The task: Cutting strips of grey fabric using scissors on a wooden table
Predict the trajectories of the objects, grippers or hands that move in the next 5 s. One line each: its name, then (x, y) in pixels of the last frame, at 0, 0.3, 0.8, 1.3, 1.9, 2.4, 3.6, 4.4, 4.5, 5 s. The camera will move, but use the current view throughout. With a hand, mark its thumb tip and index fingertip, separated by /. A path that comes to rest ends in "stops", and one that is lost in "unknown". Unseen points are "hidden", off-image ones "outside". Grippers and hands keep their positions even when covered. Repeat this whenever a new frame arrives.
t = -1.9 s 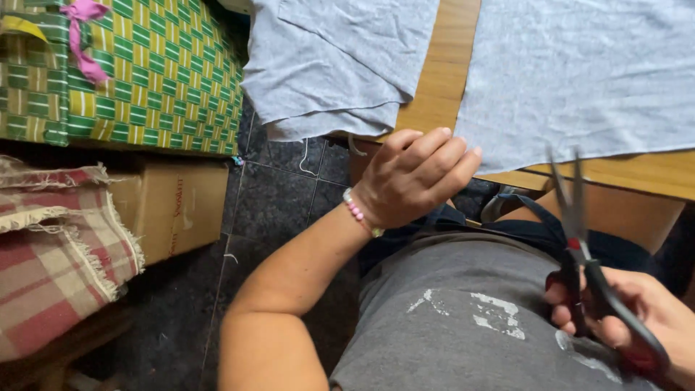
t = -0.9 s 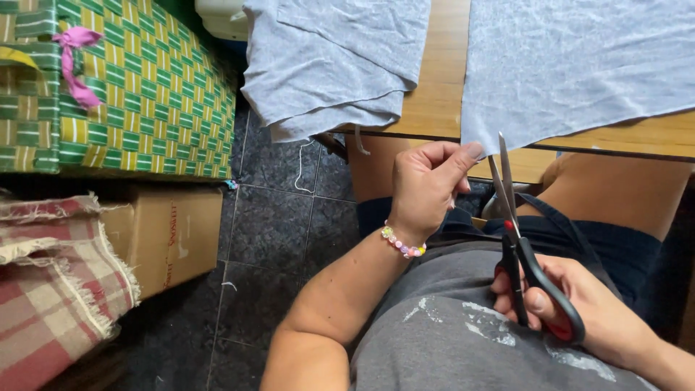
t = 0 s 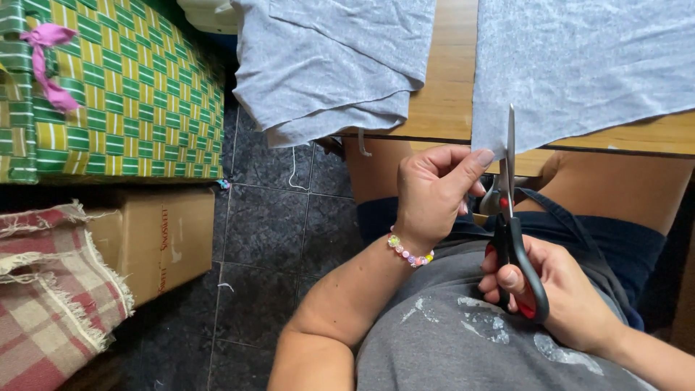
black and red scissors: (507, 209) (507, 210) (507, 210) (507, 195) (507, 197) (506, 198) (506, 182) (619, 215) (621, 213) (634, 202)
flat grey fabric piece: (581, 63) (580, 64) (581, 65) (580, 63) (577, 64) (578, 64) (576, 61) (588, 56) (591, 55) (593, 51)
left hand: (486, 153)/(486, 167) (486, 154)/(486, 166) (485, 155)/(485, 166) (484, 155)/(486, 167) (484, 155)/(485, 168) (483, 155)/(485, 168) (482, 155)/(483, 165) (498, 122)/(499, 126) (495, 117)/(497, 108) (480, 81)/(470, 70)
right hand: (494, 271)/(487, 269) (495, 273)/(488, 271) (498, 272)/(487, 271) (503, 258)/(487, 255) (502, 259)/(485, 259) (497, 258)/(490, 266) (504, 243)/(486, 247) (665, 294)/(572, 283) (668, 291)/(575, 282) (661, 276)/(583, 268)

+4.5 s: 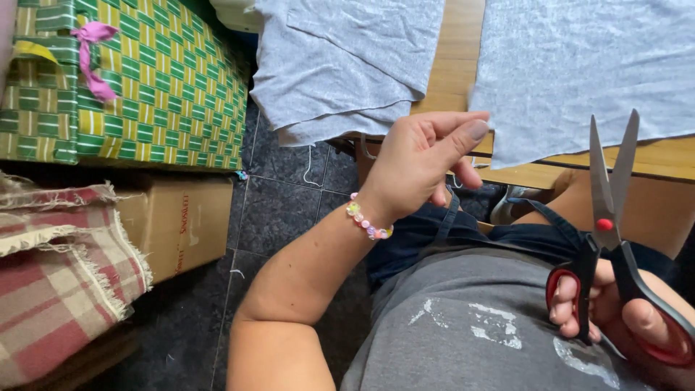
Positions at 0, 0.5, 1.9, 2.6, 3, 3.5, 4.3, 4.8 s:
black and red scissors: (605, 229) (624, 220) (609, 219) (531, 237) (519, 230) (516, 225) (498, 204) (492, 192)
left hand: (481, 130)/(490, 120) (477, 93)/(467, 83) (507, 87)/(513, 54) (475, 216)/(510, 85) (469, 210)/(495, 100) (481, 211)/(490, 97) (473, 193)/(491, 99) (472, 187)/(491, 99)
right hand: (638, 307)/(558, 292) (640, 293)/(572, 280) (620, 290)/(558, 281) (560, 307)/(518, 308) (533, 294)/(505, 302) (516, 284)/(492, 293) (487, 258)/(472, 266) (478, 245)/(464, 254)

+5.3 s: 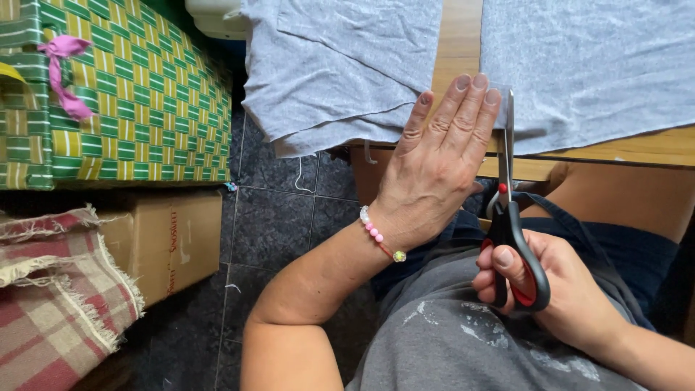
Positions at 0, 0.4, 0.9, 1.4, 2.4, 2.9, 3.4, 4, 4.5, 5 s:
black and red scissors: (504, 195) (508, 200) (514, 213) (523, 218) (518, 209) (518, 206) (516, 200) (516, 198) (517, 195) (517, 186)
flat grey fabric piece: (586, 67) (588, 70) (586, 80) (584, 84) (584, 84) (584, 83) stops
left hand: (480, 182)/(495, 97) (478, 156)/(504, 108) (482, 169)/(504, 124) (484, 170)/(507, 127) stops
right hand: (496, 249)/(483, 262) (501, 253)/(487, 270) (510, 271)/(496, 285) (523, 279)/(501, 282) (515, 269)/(500, 276) (519, 268)/(495, 271) (518, 261)/(495, 266) (519, 257)/(492, 263) (519, 256)/(497, 263) (520, 246)/(494, 254)

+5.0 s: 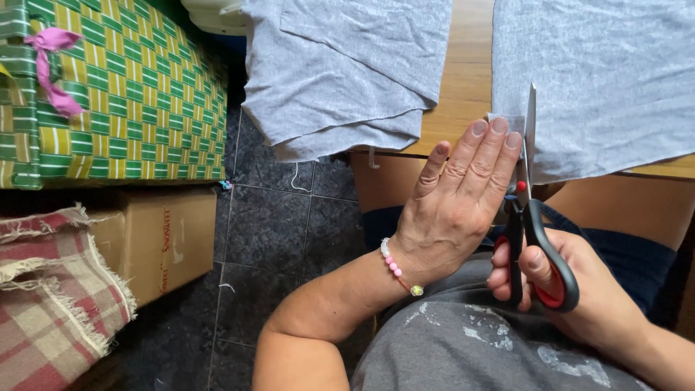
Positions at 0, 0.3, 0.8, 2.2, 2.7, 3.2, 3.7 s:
black and red scissors: (523, 192) (522, 193) (524, 186) (538, 212) (612, 205) (591, 198) (591, 197)
flat grey fabric piece: (594, 86) (594, 84) (593, 82) (592, 79) (618, 80) (645, 76) (633, 65)
left hand: (495, 181)/(517, 137) (494, 182)/(517, 137) (494, 181)/(518, 138) (507, 196)/(516, 137) (474, 118)/(485, 131) (517, 90)/(515, 88) (519, 27)/(513, 21)
right hand: (527, 255)/(498, 260) (525, 254)/(501, 262) (529, 247)/(498, 252) (555, 280)/(522, 284) (632, 273)/(585, 273) (613, 258)/(574, 264) (614, 258)/(576, 264)

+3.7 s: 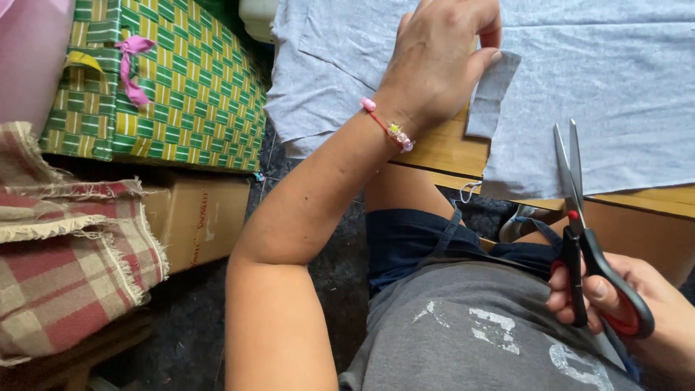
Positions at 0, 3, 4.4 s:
black and red scissors: (574, 220) outside (580, 276)
flat grey fabric piece: (592, 98) (659, 104) (624, 107)
left hand: (496, 57)/(486, 52) (542, 272)/(606, 160) (514, 179)/(538, 159)
right hand: (586, 281)/(555, 284) outside (603, 348)/(565, 348)

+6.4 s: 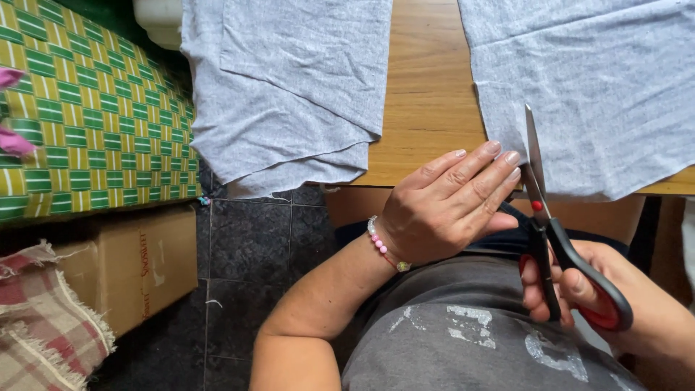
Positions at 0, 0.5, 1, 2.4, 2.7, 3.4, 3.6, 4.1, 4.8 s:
black and red scissors: (540, 211) (537, 205) (538, 205) (540, 200) (539, 192) (539, 184) (538, 181) (535, 180) (537, 173)
right hand: (567, 278)/(525, 282) (559, 270)/(526, 280) (570, 271)/(525, 280) (566, 262)/(534, 273) (568, 255)/(530, 267) (573, 245)/(526, 258) (568, 240)/(528, 253) (566, 239)/(525, 254) (563, 229)/(529, 248)

